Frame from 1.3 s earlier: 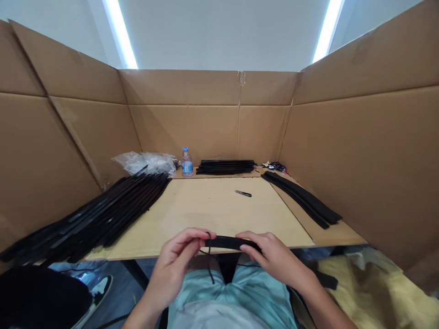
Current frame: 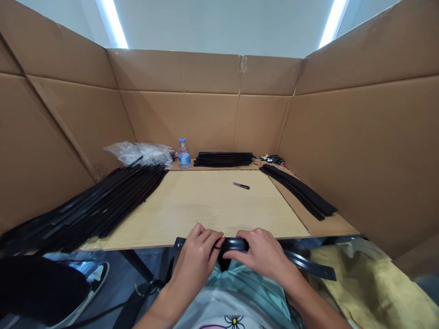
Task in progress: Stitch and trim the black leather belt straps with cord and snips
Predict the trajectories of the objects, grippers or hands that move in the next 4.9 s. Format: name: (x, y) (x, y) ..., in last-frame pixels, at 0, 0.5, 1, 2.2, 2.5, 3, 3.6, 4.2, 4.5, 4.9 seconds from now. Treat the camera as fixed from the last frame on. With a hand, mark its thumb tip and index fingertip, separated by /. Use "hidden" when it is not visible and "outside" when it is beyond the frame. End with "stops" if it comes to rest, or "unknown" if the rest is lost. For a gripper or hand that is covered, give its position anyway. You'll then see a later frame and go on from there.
black leather strap: (244, 245) (244, 244) (245, 243) (248, 243) (248, 241) (248, 240) (247, 241) (247, 243) (247, 241) (250, 237)
left hand: (220, 241)/(226, 238) (220, 240)/(225, 243) (218, 240)/(222, 243) (219, 238)/(218, 243) (219, 240)/(218, 246) (219, 240)/(218, 245) (219, 240)/(218, 245) (218, 241)/(219, 246) (218, 242)/(218, 247) (203, 235)/(209, 241)
right hand: (225, 254)/(238, 246) (234, 242)/(233, 244) (233, 245)/(236, 246) (234, 248)/(233, 243) (234, 242)/(236, 247) (235, 240)/(237, 245) (232, 245)/(239, 247) (230, 253)/(240, 247) (233, 243)/(241, 248) (240, 236)/(247, 241)

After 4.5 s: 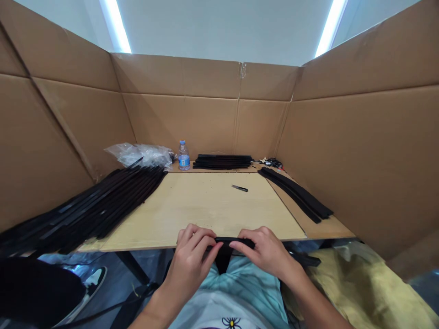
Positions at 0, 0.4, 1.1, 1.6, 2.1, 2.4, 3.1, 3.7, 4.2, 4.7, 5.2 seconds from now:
black leather strap: (245, 242) (247, 238) (241, 245) (239, 248) (237, 251) (237, 256) (238, 257) (237, 257) (237, 256) (237, 255) (241, 238)
left hand: (217, 243)/(216, 248) (201, 236)/(208, 242) (230, 259)/(231, 241) (229, 257)/(226, 245) (225, 258)/(226, 257) (229, 258)/(229, 259) (227, 258)/(228, 260) (228, 259)/(228, 259) (229, 260)/(228, 262) (229, 263)/(227, 263) (230, 246)/(233, 248)
right hand: (231, 244)/(238, 250) (238, 238)/(244, 242) (235, 249)/(239, 250) (233, 254)/(239, 254) (233, 262)/(240, 258) (231, 268)/(237, 259) (230, 269)/(232, 259) (231, 264)/(231, 254) (232, 266)/(229, 251) (233, 264)/(230, 254) (235, 239)/(235, 239)

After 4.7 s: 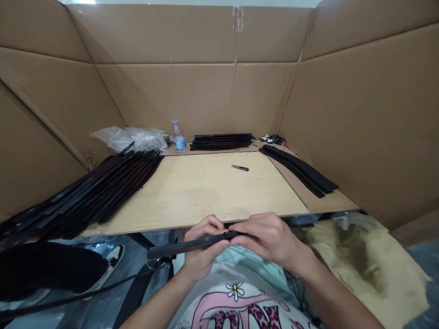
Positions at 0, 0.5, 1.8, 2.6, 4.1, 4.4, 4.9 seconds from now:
black leather strap: (237, 234) (241, 217) (230, 231) (223, 229) (245, 258) (243, 274) (233, 228)
thin black cord: hidden hidden hidden (212, 223) (240, 244) (240, 276) (230, 239)
left hand: (229, 243)/(227, 242) (231, 225)/(233, 227) (219, 225)/(228, 229) (204, 225)/(204, 228) (235, 260)/(237, 260) (234, 263)/(237, 274) (226, 231)/(221, 240)
right hand: (233, 243)/(230, 233) (235, 219)/(235, 218) (226, 235)/(239, 235) (230, 233)/(228, 227) (247, 271)/(244, 259) (252, 288)/(241, 269) (237, 235)/(231, 225)

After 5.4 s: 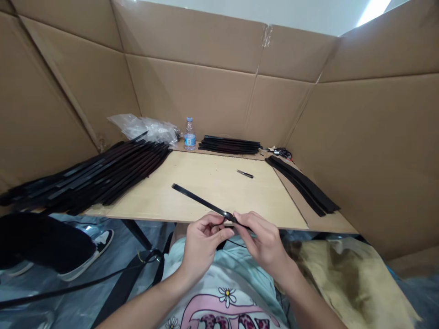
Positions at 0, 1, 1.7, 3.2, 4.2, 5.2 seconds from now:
black leather strap: (234, 219) (237, 230) (238, 232) (241, 232) (250, 245) (246, 236)
thin black cord: (235, 243) (227, 219) (230, 223) hidden hidden (235, 225)
left hand: (235, 230)/(223, 225) (230, 227)/(220, 229) (238, 244)/(227, 229) (235, 231)/(234, 227) (237, 245)/(243, 235) (229, 234)/(232, 235)
right hand: (239, 227)/(230, 219) (232, 238)/(230, 215) (235, 240)/(235, 224) (238, 226)/(232, 243) (240, 244)/(237, 233) (238, 238)/(238, 234)

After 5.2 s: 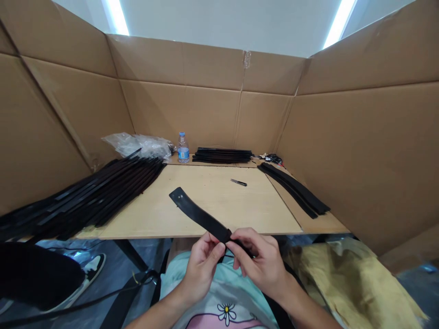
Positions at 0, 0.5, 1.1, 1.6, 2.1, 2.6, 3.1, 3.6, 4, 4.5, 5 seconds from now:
black leather strap: (238, 245) (233, 252) (236, 249) (232, 237) (219, 235) (228, 242) (227, 242) (224, 241) (233, 244) (227, 241) (230, 247)
thin black cord: (227, 235) (226, 238) (220, 235) (215, 229) (211, 229) (216, 230) (219, 228) (215, 231) (224, 234) (219, 232) (223, 237)
left hand: (222, 244)/(225, 245) (226, 247)/(227, 246) (220, 244)/(216, 243) (222, 236)/(210, 240) (220, 235)/(210, 235) (224, 239)/(208, 240) (221, 233)/(205, 241) (225, 243)/(207, 240) (225, 242)/(209, 248) (231, 255)/(206, 244) (229, 249)/(209, 252)
right hand: (231, 247)/(230, 243) (232, 245)/(228, 249) (226, 262)/(221, 235) (224, 244)/(217, 225) (225, 246)/(213, 226) (219, 258)/(220, 245) (222, 249)/(233, 250) (222, 248)/(219, 242) (223, 252)/(238, 247) (228, 247)/(231, 245) (221, 267)/(236, 252)

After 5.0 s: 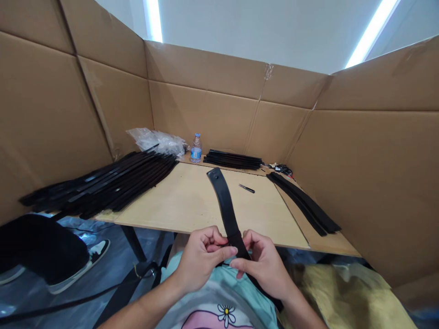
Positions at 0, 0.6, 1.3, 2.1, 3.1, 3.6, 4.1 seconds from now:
left hand: (239, 250)/(219, 250) (242, 261)/(230, 244) (240, 247)/(233, 251) (245, 247)/(236, 249) (242, 257)/(228, 243) (241, 254)/(224, 252) (238, 247)/(222, 249)
right hand: (230, 266)/(244, 255) (234, 263)/(237, 240) (243, 241)/(228, 239) (238, 241)/(226, 247) (235, 261)/(230, 243) (232, 262)/(247, 254) (241, 236)/(244, 253)

